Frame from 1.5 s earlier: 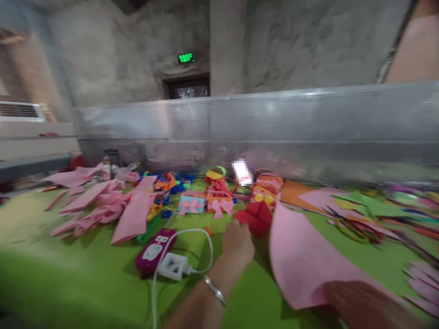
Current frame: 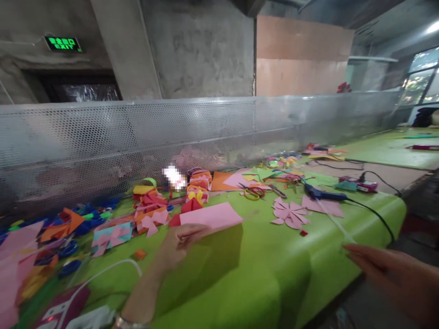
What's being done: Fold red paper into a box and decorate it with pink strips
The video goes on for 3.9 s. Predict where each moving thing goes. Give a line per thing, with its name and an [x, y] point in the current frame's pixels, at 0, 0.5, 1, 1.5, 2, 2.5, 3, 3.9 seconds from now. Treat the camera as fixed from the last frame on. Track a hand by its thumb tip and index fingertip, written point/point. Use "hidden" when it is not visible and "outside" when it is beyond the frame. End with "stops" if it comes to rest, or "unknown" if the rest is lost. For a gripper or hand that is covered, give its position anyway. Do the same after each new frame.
pink paper sheet: [212, 218] [212, 272] [210, 239] [205, 242] stops
left hand: [204, 235]/[208, 230] outside/[203, 319] [179, 298]/[185, 287] [193, 296]/[195, 302] [197, 295]/[193, 312] [199, 291]/[193, 320] [203, 291]/[196, 315] [202, 291]/[197, 302]

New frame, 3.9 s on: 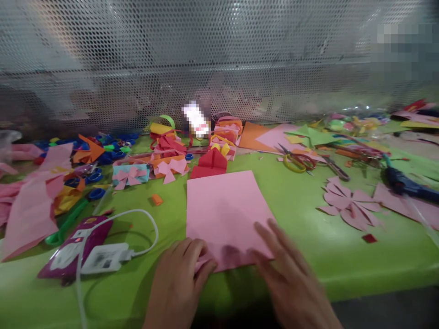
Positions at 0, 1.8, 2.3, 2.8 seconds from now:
pink paper sheet: [227, 219] [231, 222] [230, 231] [230, 224]
left hand: [215, 257]/[208, 262] [240, 300]/[237, 268] unknown
right hand: [260, 264]/[247, 253] [284, 284]/[267, 261] [293, 285]/[270, 276] [291, 263]/[272, 266]

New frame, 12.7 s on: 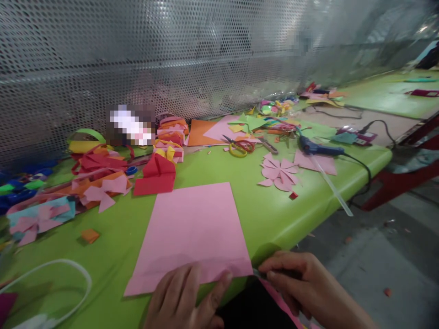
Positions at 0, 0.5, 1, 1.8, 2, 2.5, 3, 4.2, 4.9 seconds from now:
pink paper sheet: [193, 235] [194, 235] [194, 235] [195, 230] [196, 229] [196, 229] [197, 229] [219, 222] [216, 225]
thin metal blade: [259, 273] [259, 275] [251, 281] [250, 268] [248, 267] [236, 275] [235, 277] [242, 273] [218, 285]
left hand: [219, 315]/[227, 276] [216, 311]/[227, 276] [217, 313]/[228, 277] [235, 306]/[235, 259] [230, 314]/[225, 261] [227, 321]/[221, 264] [205, 327]/[201, 279] [214, 328]/[205, 278] [200, 324]/[193, 281]
right hand: [262, 275]/[257, 277] [265, 279]/[261, 282] [255, 286]/[249, 287] [256, 271]/[251, 272] [254, 270]/[249, 269] [240, 280]/[236, 280] [240, 283]/[237, 281] [249, 278]/[244, 276] [230, 295]/[225, 298]

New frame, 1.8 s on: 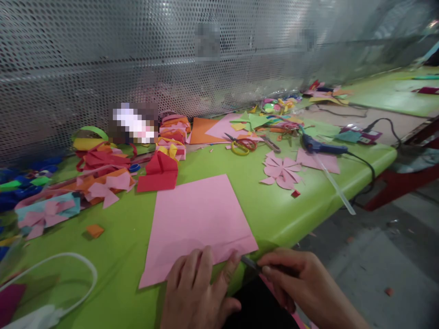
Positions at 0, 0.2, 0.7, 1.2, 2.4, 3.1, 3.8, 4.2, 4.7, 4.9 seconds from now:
pink paper sheet: [198, 226] [198, 225] [198, 225] [199, 225] [221, 218] [218, 221] [224, 228] [219, 232] [215, 234] [207, 235]
thin metal blade: [251, 264] [249, 263] [238, 270] [236, 272] [243, 269] [219, 280] [203, 293] [197, 294] [194, 302] [196, 304]
left hand: [237, 300]/[236, 255] [232, 307]/[226, 256] [228, 314]/[223, 259] [207, 320]/[203, 273] [216, 320]/[207, 272] [203, 316]/[196, 275] [164, 321]/[186, 283] [166, 314]/[177, 284] outside/[180, 291] outside/[181, 295]
right hand: [258, 267]/[252, 268] [256, 265]/[251, 265] [242, 275]/[237, 275] [241, 278]/[238, 276] [250, 273]/[245, 271] [232, 289]/[227, 292] [211, 307]/[208, 307] [208, 308]/[205, 309] [200, 311]/[195, 323] [202, 311]/outside

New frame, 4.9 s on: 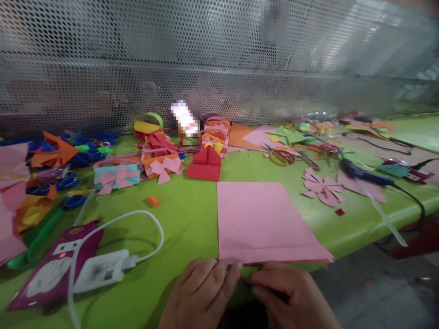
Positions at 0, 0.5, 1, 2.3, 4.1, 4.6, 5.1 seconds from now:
thin metal blade: [246, 281] [268, 240] [287, 204] [281, 198] stops
narrow pink paper strip: hidden [281, 250] [283, 253] [256, 201] [231, 211] [233, 215] [234, 214]
dark blue hot glue gun: [361, 172] [361, 172] [361, 172] [361, 172] hidden [289, 220] [283, 218]
left hand: [223, 293]/[238, 267] [219, 286]/[239, 268] [232, 254]/[226, 236] [284, 220]/[252, 206] [220, 216]/[230, 211] [225, 219]/[234, 218] [228, 217]/[237, 221]
right hand: [252, 288]/[247, 307] [252, 282]/[235, 292] [310, 212]/[298, 211] [286, 257]/[274, 260] unknown

